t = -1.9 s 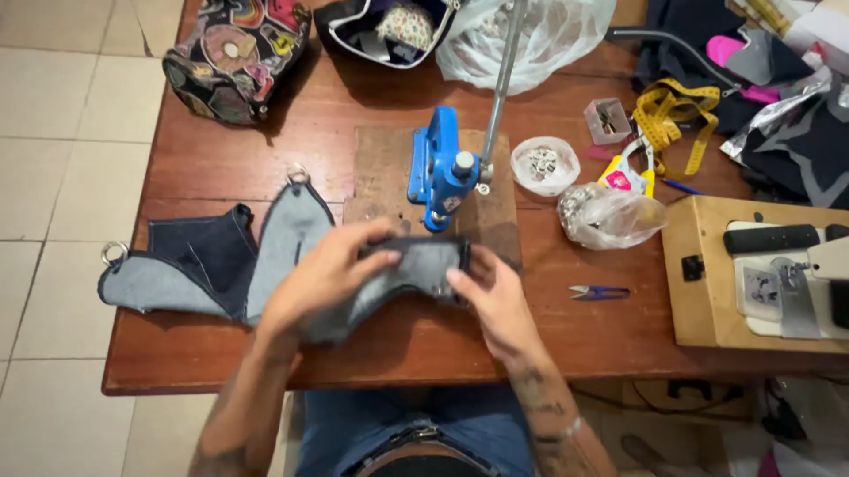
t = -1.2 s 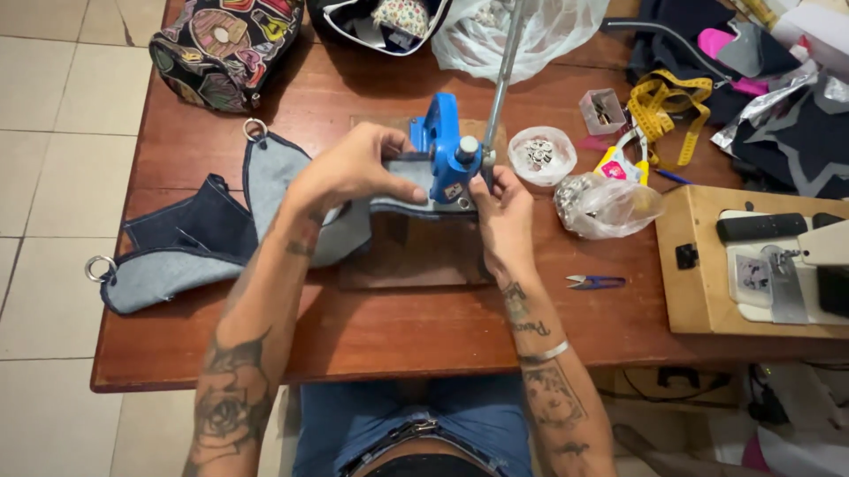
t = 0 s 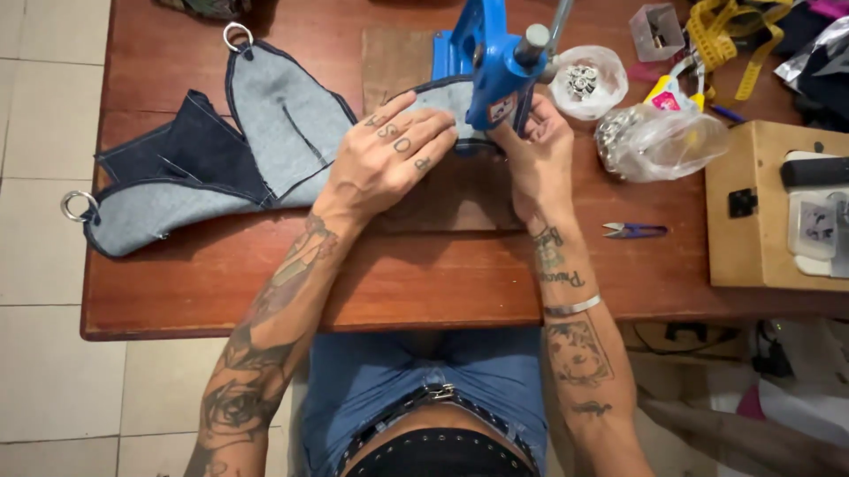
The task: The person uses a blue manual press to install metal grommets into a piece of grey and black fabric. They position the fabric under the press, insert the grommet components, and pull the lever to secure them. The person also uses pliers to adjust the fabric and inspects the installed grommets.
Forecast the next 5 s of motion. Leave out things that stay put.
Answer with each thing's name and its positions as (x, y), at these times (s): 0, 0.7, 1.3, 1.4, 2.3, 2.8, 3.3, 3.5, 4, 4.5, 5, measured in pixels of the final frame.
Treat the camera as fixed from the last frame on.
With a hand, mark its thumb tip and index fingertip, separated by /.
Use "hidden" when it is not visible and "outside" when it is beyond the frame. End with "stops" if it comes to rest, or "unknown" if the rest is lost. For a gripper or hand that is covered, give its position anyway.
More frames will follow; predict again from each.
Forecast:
left hand: (449, 142)/(460, 135) (449, 152)/(459, 145) (473, 139)/(452, 131) (468, 141)/(461, 123) (466, 138)/(474, 117) (467, 145)/(471, 123) (475, 141)/(473, 121) (470, 144)/(471, 119) (472, 148)/(474, 114) (474, 141)/(473, 114) (471, 141)/(475, 120)

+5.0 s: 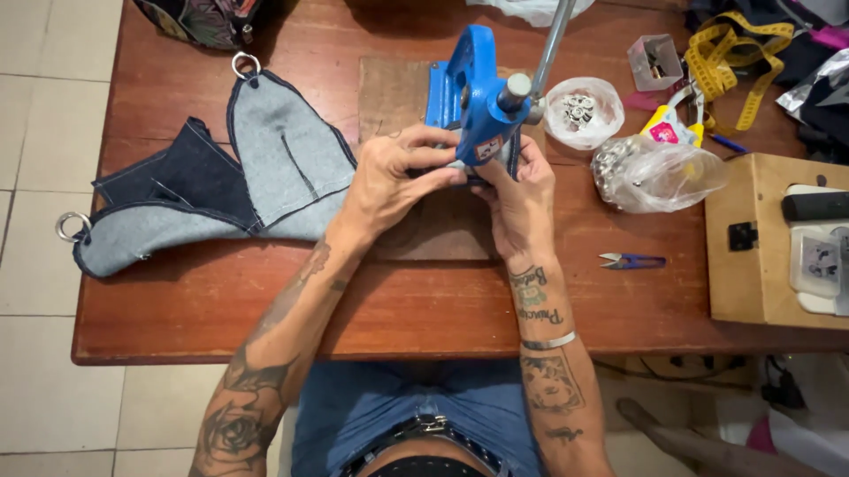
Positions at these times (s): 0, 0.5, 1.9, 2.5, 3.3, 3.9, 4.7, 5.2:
small silver grommet washer: hidden hidden hidden hidden (533, 153) (549, 160) (473, 197) (478, 171)
right hand: (477, 160)/(496, 142) (476, 155)/(496, 137) (459, 183)/(475, 168) (519, 167)/(519, 143) (530, 150)/(548, 142) (548, 157)/(553, 149) (483, 206)/(478, 212) (482, 173)/(487, 166)

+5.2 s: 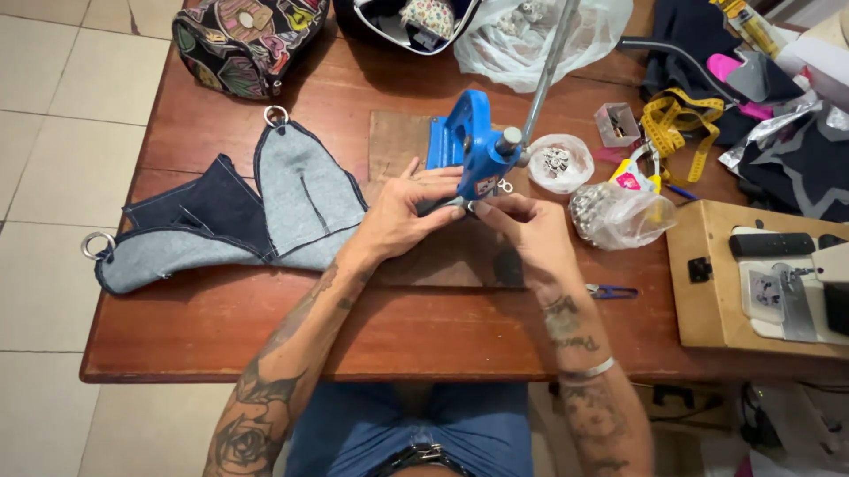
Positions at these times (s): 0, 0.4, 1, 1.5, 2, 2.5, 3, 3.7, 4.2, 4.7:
grey and black denim fabric piece: (293, 238) (289, 240) (291, 238) (289, 239) (290, 241) (344, 237) (296, 237) (300, 248) (305, 246) (302, 241)
metal lever of the blue press: (556, 53) (556, 53) (556, 53) (556, 53) (556, 53) (626, 19) (737, 164) (591, 273) (575, 276) (561, 276)
left hand: (460, 213)/(473, 187) (459, 214)/(472, 187) (459, 216)/(471, 188) (459, 217)/(459, 149) (456, 219)/(461, 145) outside outside outside/(603, 466) outside/(594, 472) outside/(551, 472)
right hand: (476, 208)/(480, 204) (459, 201)/(477, 188) (461, 205)/(473, 202) (458, 209)/(463, 194) (455, 216)/(472, 198) (465, 202)/(478, 205) (459, 201)/(478, 195) (465, 220)/(480, 209) stops

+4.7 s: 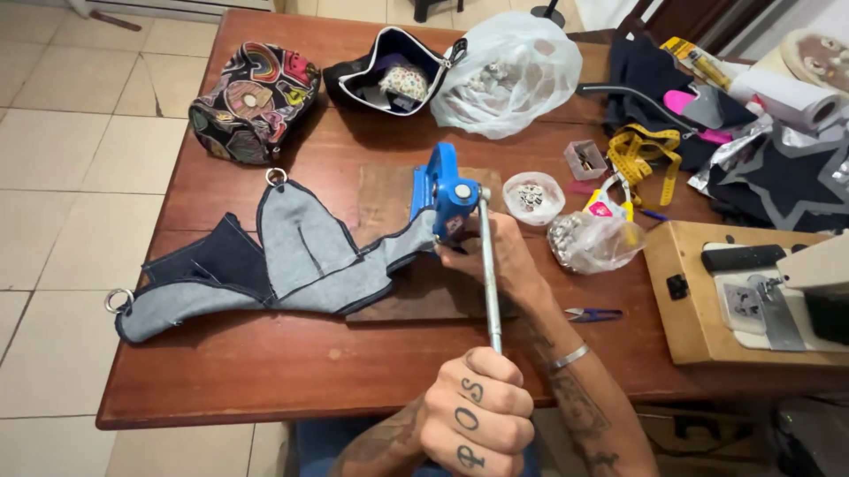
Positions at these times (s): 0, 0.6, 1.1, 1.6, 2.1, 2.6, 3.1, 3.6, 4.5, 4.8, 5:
grey and black denim fabric piece: (292, 281) (291, 286) (263, 279) (253, 276) (292, 282) (293, 329) (306, 342) (310, 350) (315, 342) stops
metal lever of the blue press: (491, 285) hidden hidden hidden (485, 168) stops
purple thread snips: (594, 315) (594, 315) (594, 315) (594, 315) (594, 315) (594, 315) (594, 315) (594, 315) (594, 322) (577, 353) (515, 386)
small silver grommet washer: hidden hidden hidden hidden hidden hidden hidden hidden (448, 381) (453, 369) (459, 367)
left hand: (522, 449)/(488, 457) (598, 309)/(558, 344) unknown
right hand: (441, 248)/(458, 243) (470, 241)/(463, 214) (447, 255)/(454, 221) (462, 243)/(450, 240) (462, 243)/(450, 239) (466, 348)/(464, 336) (460, 318)/(463, 329) (464, 378)/(448, 370) (595, 327)/(599, 315) (570, 360)/(565, 340) (513, 395)/(509, 375)

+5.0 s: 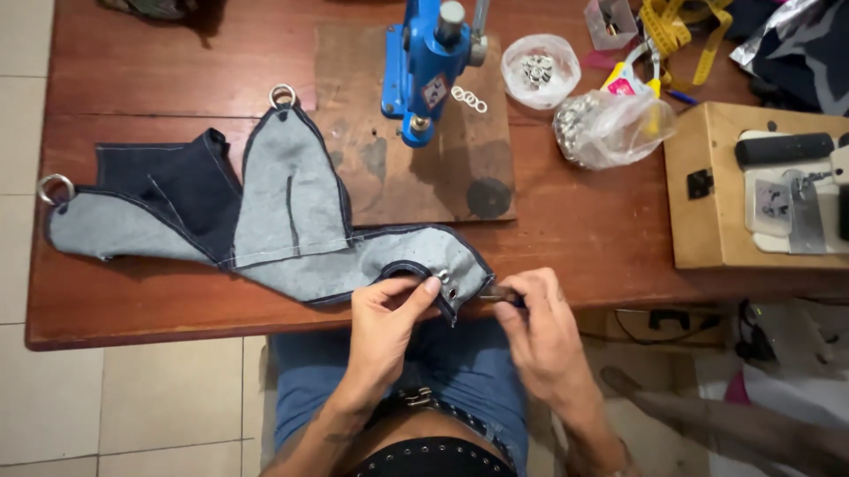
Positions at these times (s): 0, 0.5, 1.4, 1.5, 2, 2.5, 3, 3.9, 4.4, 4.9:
purple thread snips: (505, 295) (469, 294) (470, 293) (470, 294) (476, 290) (493, 297) (488, 302) (487, 321) (497, 296) (481, 308)
small silver grommet washer: (443, 276) (449, 282) (450, 285) (451, 286) (450, 285) (451, 283) (462, 279) (464, 281) (456, 289) (454, 311)
left hand: (437, 284)/(442, 284) (443, 289)/(451, 287) (446, 290)/(452, 292) (446, 290)/(450, 295) (445, 292)/(449, 304) (446, 289)/(453, 288) (459, 294)/(465, 300) (455, 294)/(460, 308) (449, 289)/(459, 294) (447, 310)/(452, 324)
right hand: (503, 306)/(499, 284) (462, 306)/(472, 292) (464, 308)/(474, 294) (464, 307)/(474, 293) (469, 307)/(480, 288) (488, 307)/(493, 294) (478, 312)/(484, 307) (475, 332)/(485, 314) (477, 314)/(483, 281) (489, 328)/(501, 291)

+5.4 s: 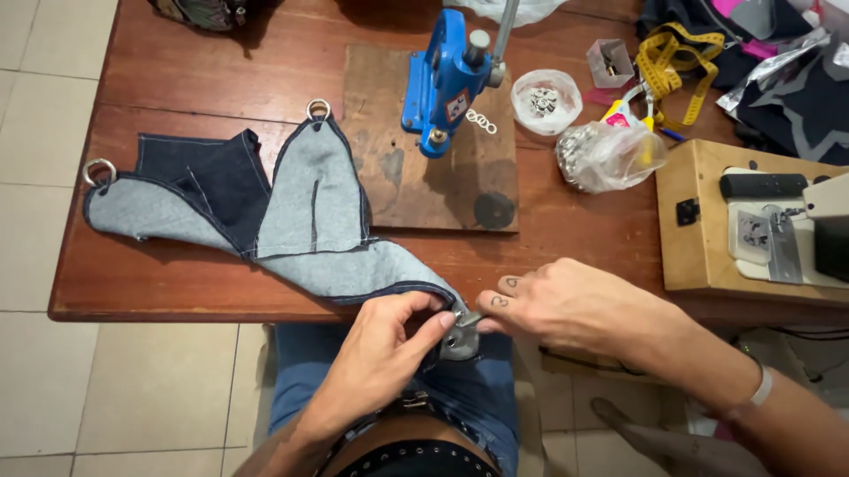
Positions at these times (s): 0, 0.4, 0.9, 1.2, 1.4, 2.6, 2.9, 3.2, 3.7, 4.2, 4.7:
purple thread snips: (474, 318) (473, 310) (476, 307) (494, 305) (487, 304) (485, 301) (492, 297) (494, 301) (484, 303) (482, 297) (489, 301)
small silver grommet washer: (458, 315) (454, 303) (461, 294) (454, 289) (465, 296) (465, 297) (466, 300) (466, 301) (468, 306) stops
left hand: (453, 313)/(446, 329) (449, 301)/(442, 318) (451, 292)/(449, 306) (446, 290)/(441, 308) (458, 298)/(457, 309) (461, 303)/(456, 320) (462, 300)/(460, 322) (461, 301)/(468, 318) (456, 301)/(434, 331) (461, 300)/(465, 320) (464, 302)/(468, 321)
right hand: (485, 329)/(497, 302) (477, 315)/(486, 329) (486, 309)/(479, 333) (487, 316)/(486, 309) (480, 313)/(481, 304) (481, 316)/(514, 308) (489, 311)/(504, 291) (494, 322)/(503, 301) (488, 315)/(491, 300) (491, 310)/(493, 304) (490, 316)/(497, 295)

